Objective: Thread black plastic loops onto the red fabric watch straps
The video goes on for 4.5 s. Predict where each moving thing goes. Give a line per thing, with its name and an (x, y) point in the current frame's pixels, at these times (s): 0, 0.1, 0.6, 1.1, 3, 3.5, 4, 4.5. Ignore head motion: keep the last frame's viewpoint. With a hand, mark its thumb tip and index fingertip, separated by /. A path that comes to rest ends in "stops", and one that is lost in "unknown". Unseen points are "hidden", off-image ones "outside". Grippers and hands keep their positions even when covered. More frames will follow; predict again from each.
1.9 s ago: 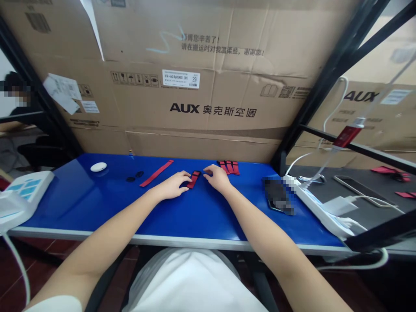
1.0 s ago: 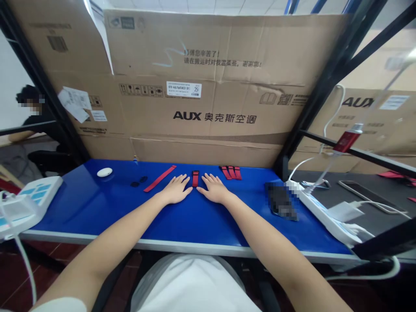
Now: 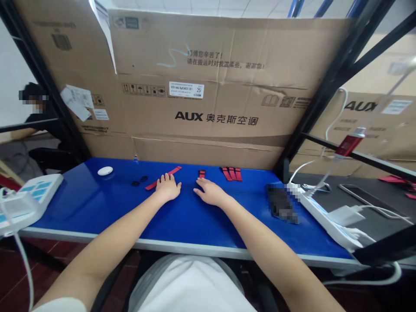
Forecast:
red fabric watch strap: (202, 175) (220, 173) (225, 172) stops
red fabric watch strap: (163, 178) (169, 177) (191, 186) (198, 189) (200, 181) (213, 188) (197, 179) (198, 180)
black plastic loop: (144, 179) (144, 179) (144, 179) (153, 177) hidden (185, 176) (194, 179) (194, 181)
left hand: (181, 183)/(173, 175) (184, 184)/(178, 175) (171, 171)/(170, 170) (156, 177)/(151, 176) (160, 179)/(157, 175) (189, 182)/(187, 178) (196, 181)/(197, 178) (199, 184)/(198, 181)
right hand: (196, 190)/(196, 181) (209, 185)/(211, 178) (195, 191)/(195, 184) (190, 191)/(195, 187) (200, 181)/(202, 184) (199, 181)/(202, 182) (199, 182)/(200, 185) (199, 179)/(201, 180)

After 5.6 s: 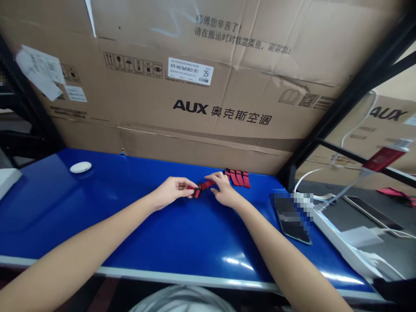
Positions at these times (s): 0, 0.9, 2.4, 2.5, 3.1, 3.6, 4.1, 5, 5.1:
red fabric watch strap: (203, 186) (195, 186) (201, 199) (199, 194) (192, 191) (195, 189) (198, 190) (191, 188) (191, 187)
black plastic loop: (200, 187) (186, 177) hidden hidden hidden (196, 187) (194, 189) (192, 182) (192, 181)
left hand: (196, 193)/(197, 188) (186, 176)/(182, 177) (203, 199)/(204, 193) (202, 192)/(202, 187) (196, 195)/(196, 186) (197, 194)/(192, 185) (195, 187)/(189, 184) (190, 201)/(194, 196) (190, 201)/(194, 192)
right hand: (213, 188)/(205, 180) (210, 181)/(205, 181) (200, 201)/(202, 204) (200, 194)/(202, 197) (196, 189)/(200, 186) (193, 194)/(194, 185) (193, 196)/(193, 187) (199, 202)/(200, 186) (197, 204)/(199, 185)

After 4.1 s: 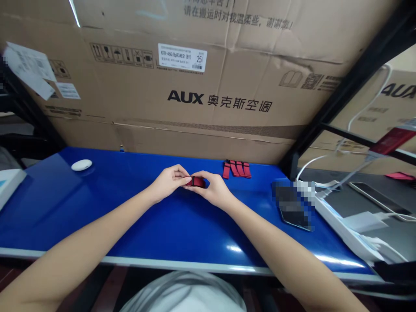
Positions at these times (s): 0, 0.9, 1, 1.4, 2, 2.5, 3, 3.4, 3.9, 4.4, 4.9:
red fabric watch strap: (196, 182) (190, 180) (190, 180) (191, 179) (191, 179) (191, 179) (193, 187) (192, 192) (192, 192) (192, 193) (196, 184)
black plastic loop: (192, 181) (190, 175) (190, 174) (191, 173) (191, 173) (191, 173) (194, 187) (190, 191) hidden hidden hidden
black plastic loop: hidden (190, 170) (190, 170) (191, 169) (191, 169) (191, 169) (203, 186) hidden hidden hidden hidden
left hand: (193, 179)/(187, 176) (189, 193)/(193, 188) (189, 193)/(193, 184) (185, 193)/(183, 178) (186, 192)/(182, 178) (185, 193)/(184, 177) (191, 194)/(186, 194) (195, 199)/(196, 191) (195, 197)/(199, 190) (193, 197)/(195, 193) (195, 191)/(197, 185)
right hand: (191, 188)/(191, 179) (198, 193)/(199, 178) (196, 195)/(198, 178) (195, 194)/(199, 176) (197, 194)/(198, 177) (200, 192)/(198, 177) (201, 191)/(197, 182) (196, 196)/(199, 191) (196, 192)/(203, 194) (194, 192)/(200, 193) (200, 184)/(204, 185)

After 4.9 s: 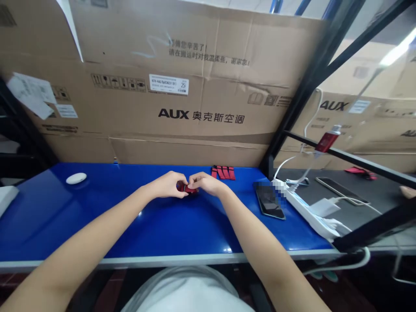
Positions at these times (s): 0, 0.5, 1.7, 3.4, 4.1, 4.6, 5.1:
red fabric watch strap: (214, 172) (214, 172) hidden (196, 182) (187, 184) stops
red fabric watch strap: (187, 188) (188, 192) (217, 181) (145, 194) stops
left hand: (186, 194)/(188, 189) (192, 196)/(190, 192) (190, 191)/(183, 196) (149, 178)/(143, 174) (178, 182)/(174, 172) (191, 192)/(191, 185) (193, 193)/(192, 186)
right hand: (190, 187)/(194, 188) (194, 190)/(199, 191) (221, 152)/(222, 158) (204, 186)/(195, 174) (196, 186)/(195, 182) (193, 191)/(194, 183) (192, 183)/(195, 185)

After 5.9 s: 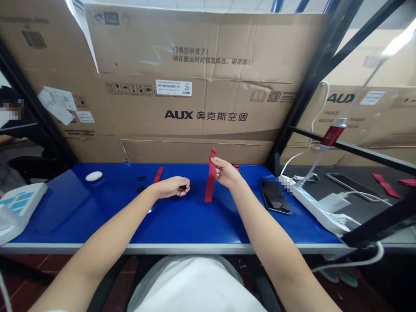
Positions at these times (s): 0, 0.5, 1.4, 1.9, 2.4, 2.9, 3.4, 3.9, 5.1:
red fabric watch strap: (211, 177) (186, 188) (163, 179) stops
red fabric watch strap: (224, 170) (224, 170) (213, 172) (197, 179) (193, 185) (192, 184) (205, 165) (190, 188) (167, 179)
pair of black plastic loops: (183, 188) hidden hidden (148, 184) (148, 184) (148, 184) (148, 184) (148, 184) hidden
left hand: (192, 181)/(187, 190) (190, 178)/(185, 186) (155, 174)/(147, 172) (190, 180)/(189, 175) (197, 191)/(197, 183) (196, 189)/(195, 183) (197, 182)/(195, 189) (198, 177)/(199, 186) (155, 176)/(143, 173)
right hand: (211, 159)/(217, 163) (192, 174)/(196, 174) (201, 181)/(204, 177) (205, 180)/(202, 176) (199, 184)/(201, 183) (196, 181)/(201, 183) (212, 157)/(213, 158) (195, 169)/(197, 172) (204, 183)/(208, 179)

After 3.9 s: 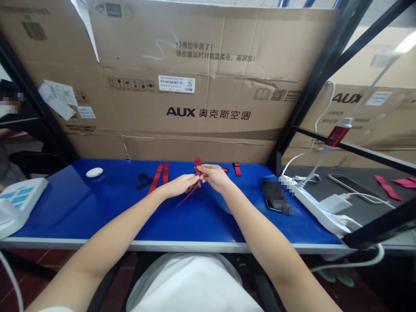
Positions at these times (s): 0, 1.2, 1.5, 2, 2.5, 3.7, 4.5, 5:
red fabric watch strap: (192, 185) (169, 176) stops
red fabric watch strap: (226, 170) (222, 172) (209, 179) (197, 182) (198, 183) (214, 176) (177, 184) (177, 184)
red fabric watch strap: (237, 169) (237, 169) (237, 169) (237, 169) (237, 169) (237, 169) (232, 166) (211, 174)
left hand: (200, 175)/(200, 184) (156, 173)/(144, 170) (167, 165)/(160, 164) (200, 188)/(198, 182) (203, 189)/(201, 182) (195, 175)/(191, 185) (160, 172)/(157, 172) (157, 170)/(150, 168)
right hand: (196, 166)/(198, 170) (205, 181)/(209, 177) (216, 178)/(212, 168) (200, 187)/(201, 180) (203, 181)/(205, 181) (216, 155)/(219, 159) (216, 176)/(221, 173) (220, 177)/(218, 173)

